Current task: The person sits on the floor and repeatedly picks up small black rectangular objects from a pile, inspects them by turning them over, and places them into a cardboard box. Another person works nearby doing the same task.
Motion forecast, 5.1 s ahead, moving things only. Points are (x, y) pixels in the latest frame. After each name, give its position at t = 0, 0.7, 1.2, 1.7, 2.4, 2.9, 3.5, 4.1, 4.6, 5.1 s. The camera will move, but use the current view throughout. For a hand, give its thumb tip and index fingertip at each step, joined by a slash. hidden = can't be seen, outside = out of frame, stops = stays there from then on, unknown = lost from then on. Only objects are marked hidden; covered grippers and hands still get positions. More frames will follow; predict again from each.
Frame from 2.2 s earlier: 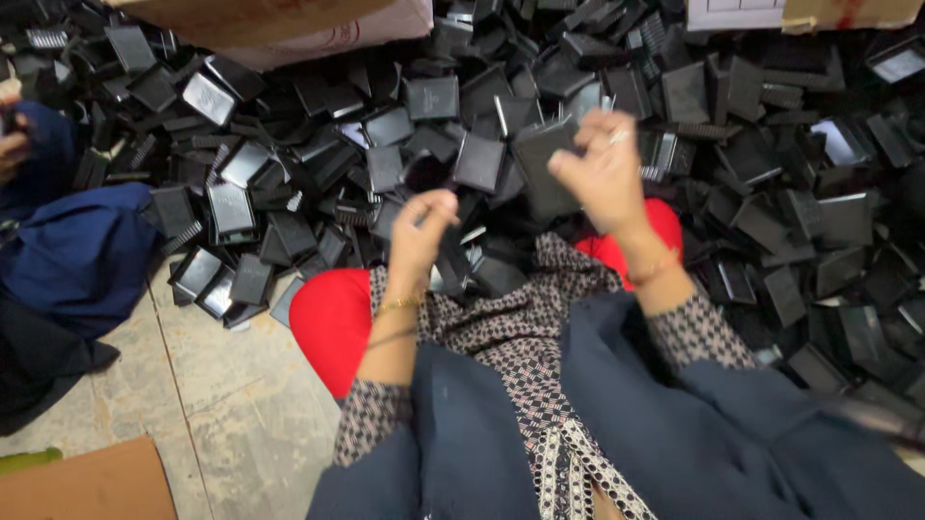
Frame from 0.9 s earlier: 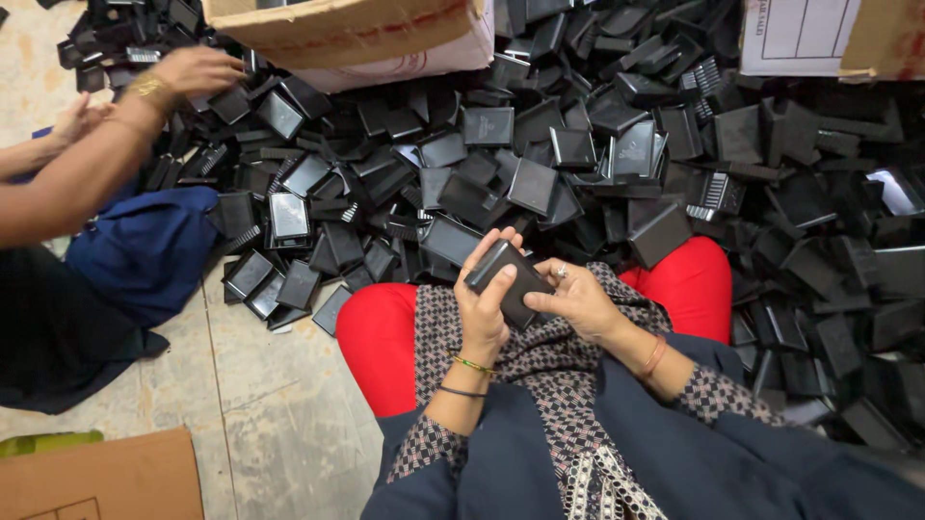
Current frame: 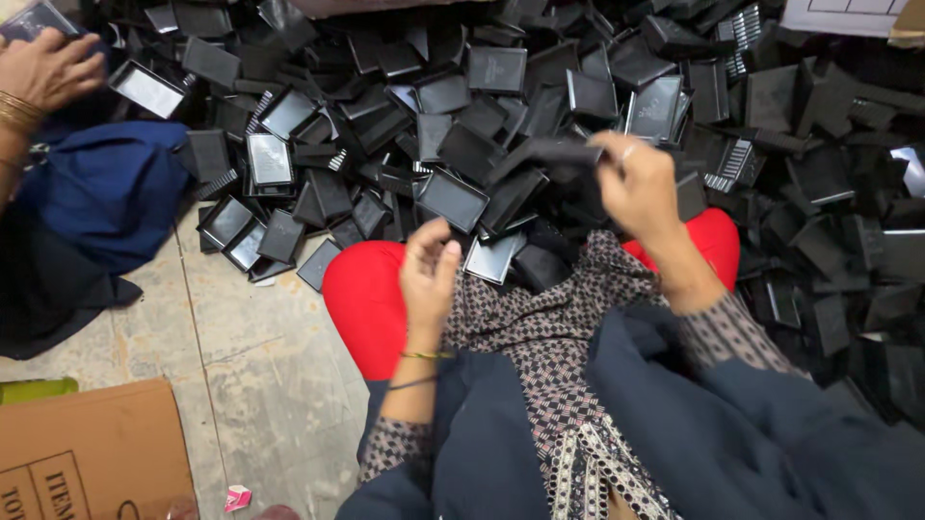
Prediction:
open brown cardboard box: (376, 6) (376, 6) (376, 6) (376, 6) (376, 6) (376, 6) (376, 6) outside outside (401, 25)
black plastic case half: (558, 153) (483, 290) (509, 279) (487, 256) hidden hidden hidden hidden hidden hidden
black plastic case half: hidden (545, 255) (527, 230) (497, 244) hidden hidden hidden hidden hidden hidden
black plastic case half: hidden hidden hidden hidden hidden (511, 208) (389, 244) (396, 259) (426, 240) (438, 251)
left hand: (460, 250)/(456, 231) (474, 249)/(472, 249) (469, 220)/(514, 197) (434, 215)/(483, 205) (381, 241)/(410, 221) (462, 242)/(454, 230) (298, 272)/(303, 214) (354, 232)/(356, 222) (387, 208)/(401, 202) (410, 209)/(416, 200)
right hand: (591, 169)/(576, 151) (554, 222)/(557, 210) (530, 264)/(535, 225) (518, 294)/(517, 246) (508, 99)/(518, 78) (535, 227)/(536, 209) (388, 227)/(399, 233) outside outside (525, 267)/(524, 235)

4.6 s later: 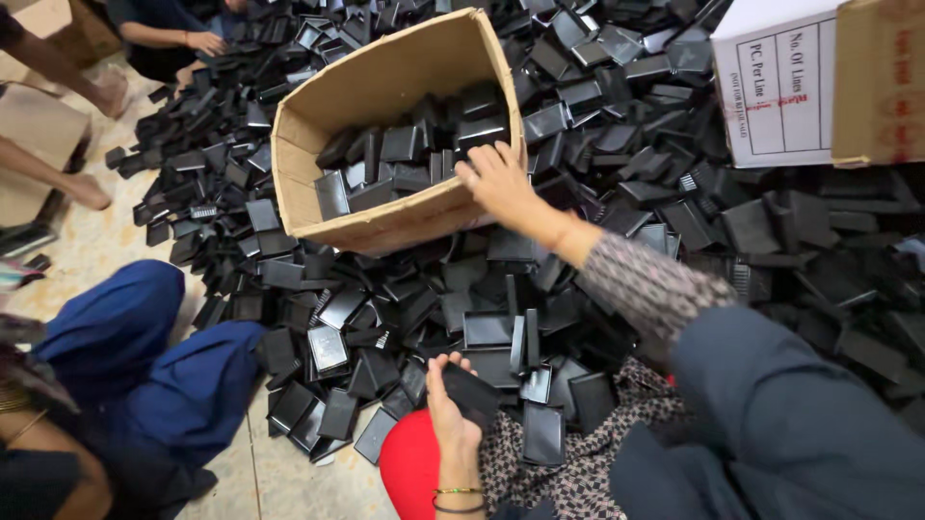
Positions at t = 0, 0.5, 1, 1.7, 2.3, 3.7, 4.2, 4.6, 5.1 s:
open brown cardboard box: (400, 133) (418, 260) stops
black plastic case half: (470, 394) (483, 405) (494, 443) (530, 398) (539, 404) hidden hidden hidden hidden
black plastic case half: hidden hidden (565, 401) (538, 379) (545, 392) hidden hidden hidden hidden
black plastic case half: hidden hidden hidden hidden hidden (487, 421) (495, 422) (527, 403) (523, 404)
black plastic case half: hidden hidden hidden hidden hidden hidden (565, 378) (533, 388) (529, 394)
left hand: (431, 369)/(442, 361) (451, 369)/(456, 358) (470, 407)/(468, 410) (481, 357)/(512, 339) (480, 363)/(524, 352) (495, 410)/(465, 387) (438, 394)/(479, 369) (476, 364)/(506, 345) (467, 363)/(507, 360)
right hand: (475, 197)/(466, 173) (572, 407)/(563, 374) (573, 414)/(580, 378) (541, 404)/(532, 365) (550, 427)/(537, 381) (563, 432)/(547, 414) (592, 402)/(570, 364) (547, 419)/(538, 377) (547, 435)/(535, 388)

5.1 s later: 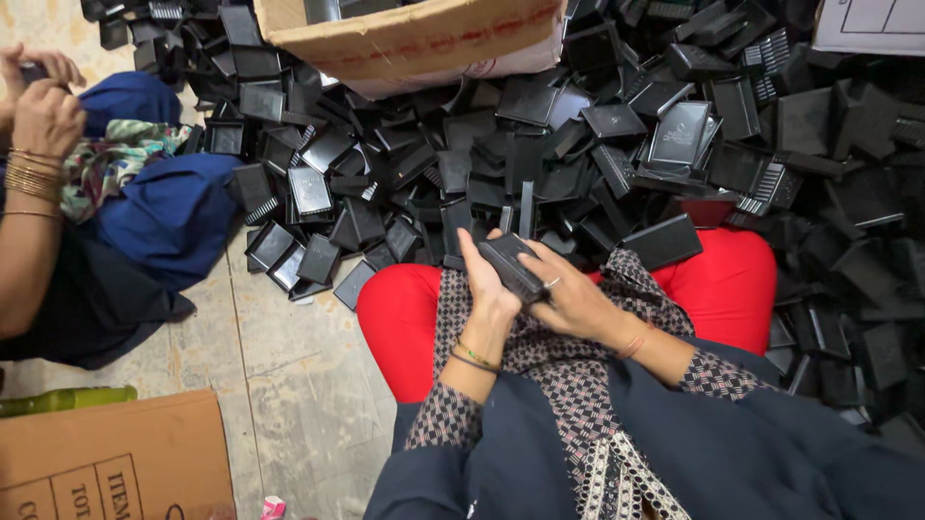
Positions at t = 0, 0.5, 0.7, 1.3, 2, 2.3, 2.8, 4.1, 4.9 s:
black plastic case half: (515, 267) (504, 251) (505, 248) (515, 260) hidden hidden hidden hidden hidden
black plastic case half: hidden hidden hidden hidden (535, 263) (516, 282) (466, 299) (499, 308) (476, 300)
left hand: (456, 230)/(498, 233) (434, 223)/(476, 235) (436, 223)/(479, 233) (461, 215)/(483, 240) (452, 255)/(464, 250) (498, 263)/(511, 245) (434, 262)/(438, 273) (481, 262)/(488, 270) (428, 256)/(468, 256)
right hand: (525, 306)/(524, 259) (524, 286)/(528, 242) (524, 283)/(526, 236) (517, 277)/(520, 243) (523, 229)/(554, 224) (552, 290)/(557, 295) (537, 270)/(545, 246) (570, 190)/(544, 144) (602, 258)/(551, 235)

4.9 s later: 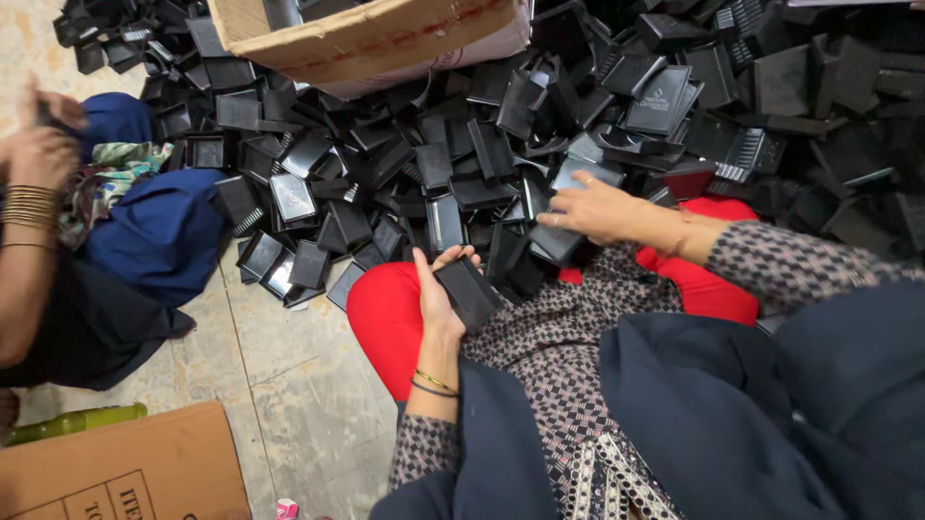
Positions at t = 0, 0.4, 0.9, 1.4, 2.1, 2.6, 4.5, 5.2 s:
black plastic case half: (468, 292) (500, 269) (509, 280) hidden hidden hidden hidden hidden
black plastic case half: (556, 238) (510, 251) (513, 271) hidden hidden hidden hidden hidden
black plastic case half: hidden hidden hidden hidden (519, 249) (478, 298) hidden hidden
left hand: (417, 253)/(457, 249) (457, 230)/(495, 216) (457, 233)/(489, 246) (411, 251)/(444, 230) (549, 266)/(500, 215) (447, 263)/(461, 261) (425, 245)/(429, 232) (453, 230)/(434, 207)
right hand: (591, 239)/(538, 221) (510, 268)/(508, 233) (531, 297)/(531, 265) (517, 62)/(521, 47) (532, 258)/(520, 237) (565, 167)/(556, 157) unknown

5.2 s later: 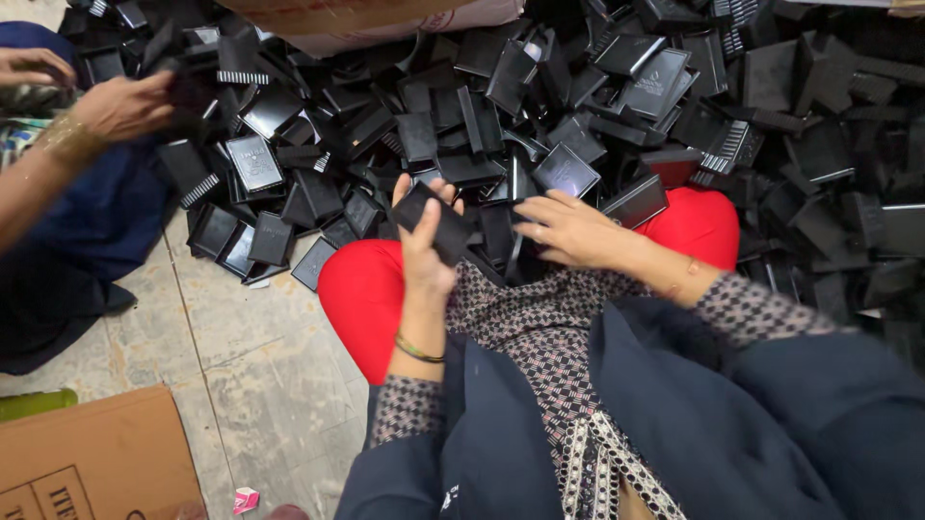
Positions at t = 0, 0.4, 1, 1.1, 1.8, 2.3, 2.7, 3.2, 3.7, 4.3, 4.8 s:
black plastic case half: (432, 221) (475, 249) (480, 242) (483, 255) hidden hidden hidden hidden hidden hidden hidden
black plastic case half: hidden (518, 191) (486, 230) (486, 243) hidden hidden hidden hidden hidden hidden hidden
black plastic case half: hidden hidden hidden hidden hidden (526, 255) (473, 255) (446, 287) (482, 247) (486, 242) hidden
black plastic case half: hidden hidden hidden hidden hidden hidden hidden (491, 233) (507, 214) (493, 234) hidden
left hand: (436, 207)/(414, 181) (418, 210)/(461, 193) (415, 207)/(460, 209) (415, 209)/(453, 216) (517, 304)/(508, 293) (510, 311)/(494, 315) (469, 254)/(431, 225) (433, 240)/(446, 243) (441, 200)/(478, 183) (425, 204)/(468, 214) (340, 227)/(369, 192)
right hand: (544, 257)/(522, 232) (520, 223)/(517, 177) (505, 269)/(502, 227) (504, 272)/(504, 234) (643, 284)/(636, 256) (644, 212)/(656, 201) (494, 268)/(495, 265) (504, 215)/(506, 229) (508, 241)/(509, 197) (507, 274)/(509, 232) (469, 42)/(488, 48)

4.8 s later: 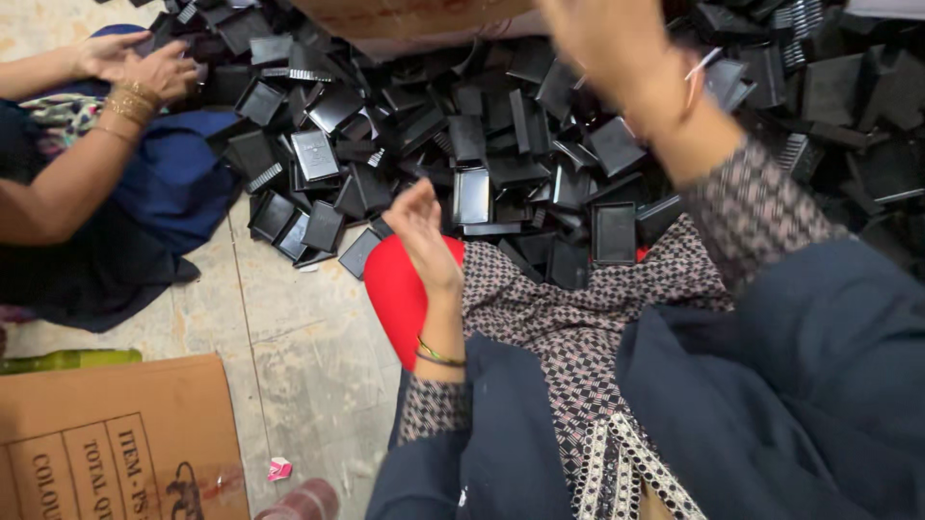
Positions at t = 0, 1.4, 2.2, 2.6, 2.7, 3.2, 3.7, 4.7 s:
black plastic case half: hidden (530, 266) (515, 242) hidden hidden hidden hidden hidden
black plastic case half: hidden (545, 220) (522, 233) hidden hidden hidden hidden hidden
black plastic case half: hidden hidden hidden hidden hidden (502, 252) (453, 282) (517, 235)
black plastic case half: hidden hidden hidden hidden hidden hidden (511, 204) (524, 227)
left hand: (389, 218)/(417, 187) (494, 204)/(529, 188) (522, 214)/(507, 174) (422, 211)/(431, 192) (425, 227)/(431, 215) (527, 257)/(480, 210) (446, 233)/(445, 222) (517, 205)/(508, 184)
right hand: (525, 48)/(542, 54) (546, 256)/(552, 213) (544, 251)/(537, 217) (559, 61)/(556, 58) (519, 174)/(536, 169) (519, 235)/(521, 240) (519, 210)/(517, 195) (540, 257)/(542, 215)

